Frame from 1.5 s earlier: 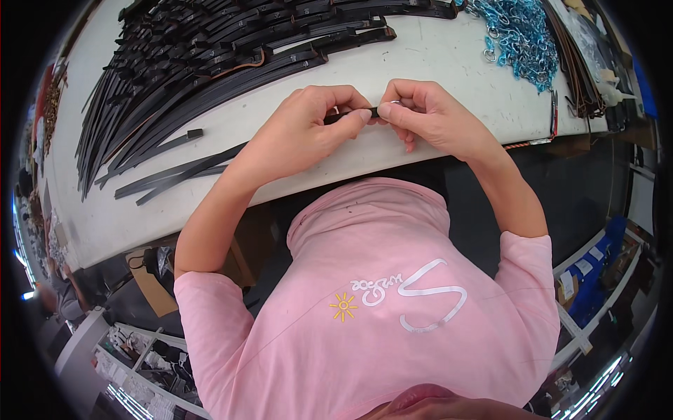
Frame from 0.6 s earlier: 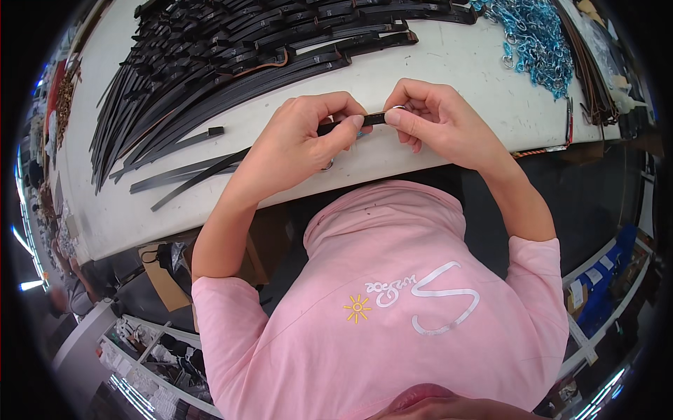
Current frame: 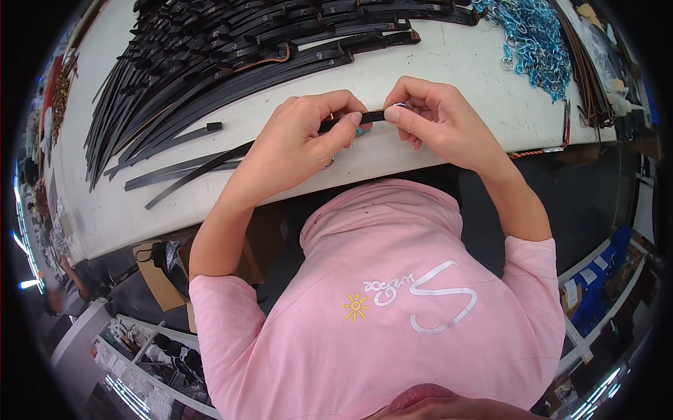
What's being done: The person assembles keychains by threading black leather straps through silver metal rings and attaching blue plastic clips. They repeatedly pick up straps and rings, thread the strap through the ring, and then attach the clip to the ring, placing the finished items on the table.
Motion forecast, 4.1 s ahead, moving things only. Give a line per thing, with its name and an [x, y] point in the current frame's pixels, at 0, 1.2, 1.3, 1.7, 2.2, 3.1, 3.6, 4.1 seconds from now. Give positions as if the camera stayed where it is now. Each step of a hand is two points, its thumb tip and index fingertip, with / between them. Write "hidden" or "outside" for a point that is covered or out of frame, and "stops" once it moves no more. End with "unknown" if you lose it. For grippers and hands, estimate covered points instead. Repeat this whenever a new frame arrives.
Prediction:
black leather strap with metal ring clip: [328, 126] [328, 114] [329, 115] [341, 115] [343, 112] [344, 119] [328, 119] [287, 170]
left hand: [359, 121]/[357, 127] [362, 106]/[367, 117] [363, 108]/[368, 118] [377, 108]/[371, 120] [377, 109]/[375, 118] [375, 111]/[366, 125] [370, 109]/[365, 126] [304, 99]/[317, 112]
right hand: [387, 116]/[388, 120] [393, 108]/[397, 113] [393, 108]/[396, 112] [392, 108]/[395, 113] [393, 103]/[396, 106] [390, 111]/[394, 114] [393, 104]/[385, 104] [360, 103]/[340, 99]

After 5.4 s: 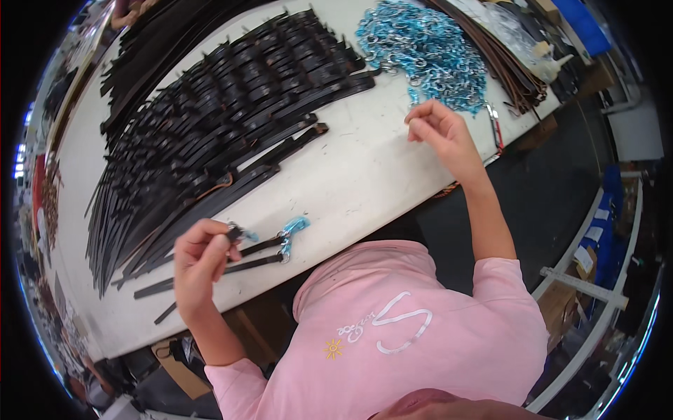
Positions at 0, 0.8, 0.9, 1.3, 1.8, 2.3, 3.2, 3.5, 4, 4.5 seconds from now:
black leather strap with metal ring clip: [233, 233] [265, 225] [263, 227] [267, 214] [284, 207] [291, 203] [296, 215] [303, 215] [261, 236] [262, 229]
small yellow wax block: hidden hidden hidden [518, 20] [380, 112] stops
left hand: [221, 235]/[228, 234] [256, 229]/[263, 223] [256, 230]/[262, 224] [258, 219]/[265, 215] [275, 208]/[282, 212] [282, 207]/[289, 212] [287, 218]/[304, 215] [301, 212]/[306, 225] [282, 226]/[285, 231] [279, 216]/[281, 218]
right hand: [413, 122]/[408, 121] [483, 31]/[484, 29] [481, 31]/[484, 31] [513, 16]/[519, 17] [390, 104]/[398, 94] [407, 100]/[397, 98] [310, 205]/[304, 198] [304, 209]/[308, 206] [293, 219]/[304, 225] [289, 217]/[301, 210]

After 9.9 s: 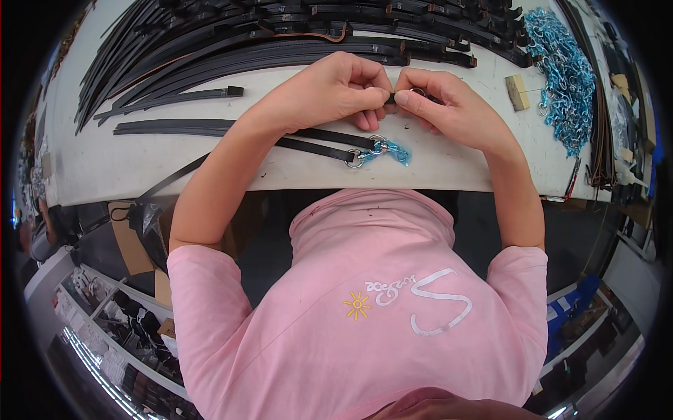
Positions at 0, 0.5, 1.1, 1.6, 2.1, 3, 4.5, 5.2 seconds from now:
black leather strap with metal ring clip: [391, 98] [389, 101] [389, 99] [391, 101] [346, 107] [341, 104] [388, 97] [384, 98]

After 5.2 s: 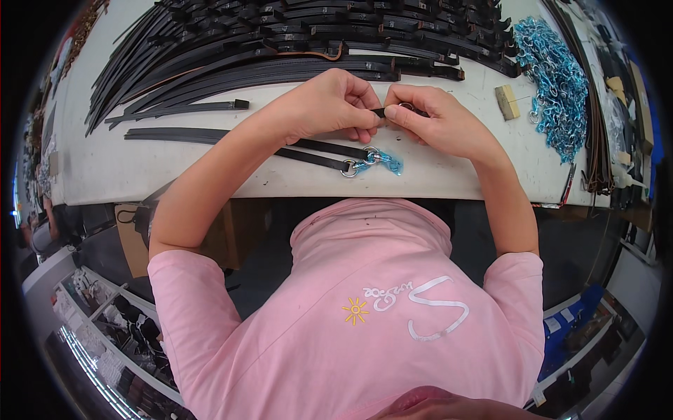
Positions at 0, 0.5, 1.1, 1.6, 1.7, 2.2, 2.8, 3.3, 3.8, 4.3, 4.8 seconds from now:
black leather strap with metal ring clip: [379, 112] [381, 112] [330, 125] [380, 113] [380, 114] [379, 114] [386, 109] [352, 117] [389, 116] [388, 119] [336, 133]

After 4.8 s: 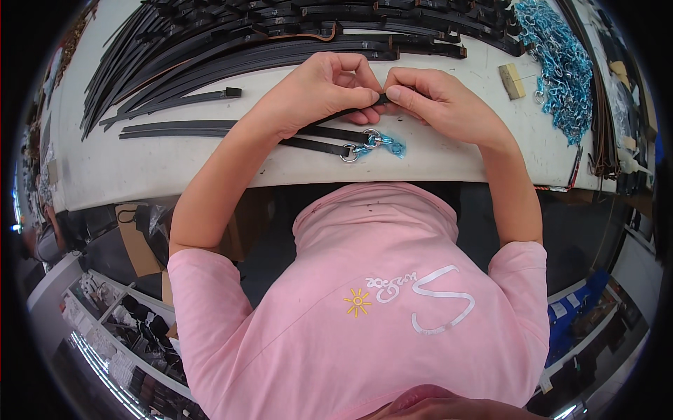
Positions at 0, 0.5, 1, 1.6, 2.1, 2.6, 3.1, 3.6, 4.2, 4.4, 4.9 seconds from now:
black leather strap with metal ring clip: [334, 115] [338, 118] [375, 103] [378, 102] [378, 102] [375, 102] [325, 119] [314, 127] [316, 125] [390, 100] [392, 100]
left hand: [379, 94]/[375, 97] [379, 92]/[378, 97] [367, 95]/[368, 95] [364, 99]/[367, 92] [368, 96]/[365, 95] [371, 95]/[373, 93] [377, 96]/[375, 102] [375, 95]/[376, 101] [377, 92]/[376, 104] [387, 100]/[381, 106] [388, 103]/[381, 109]

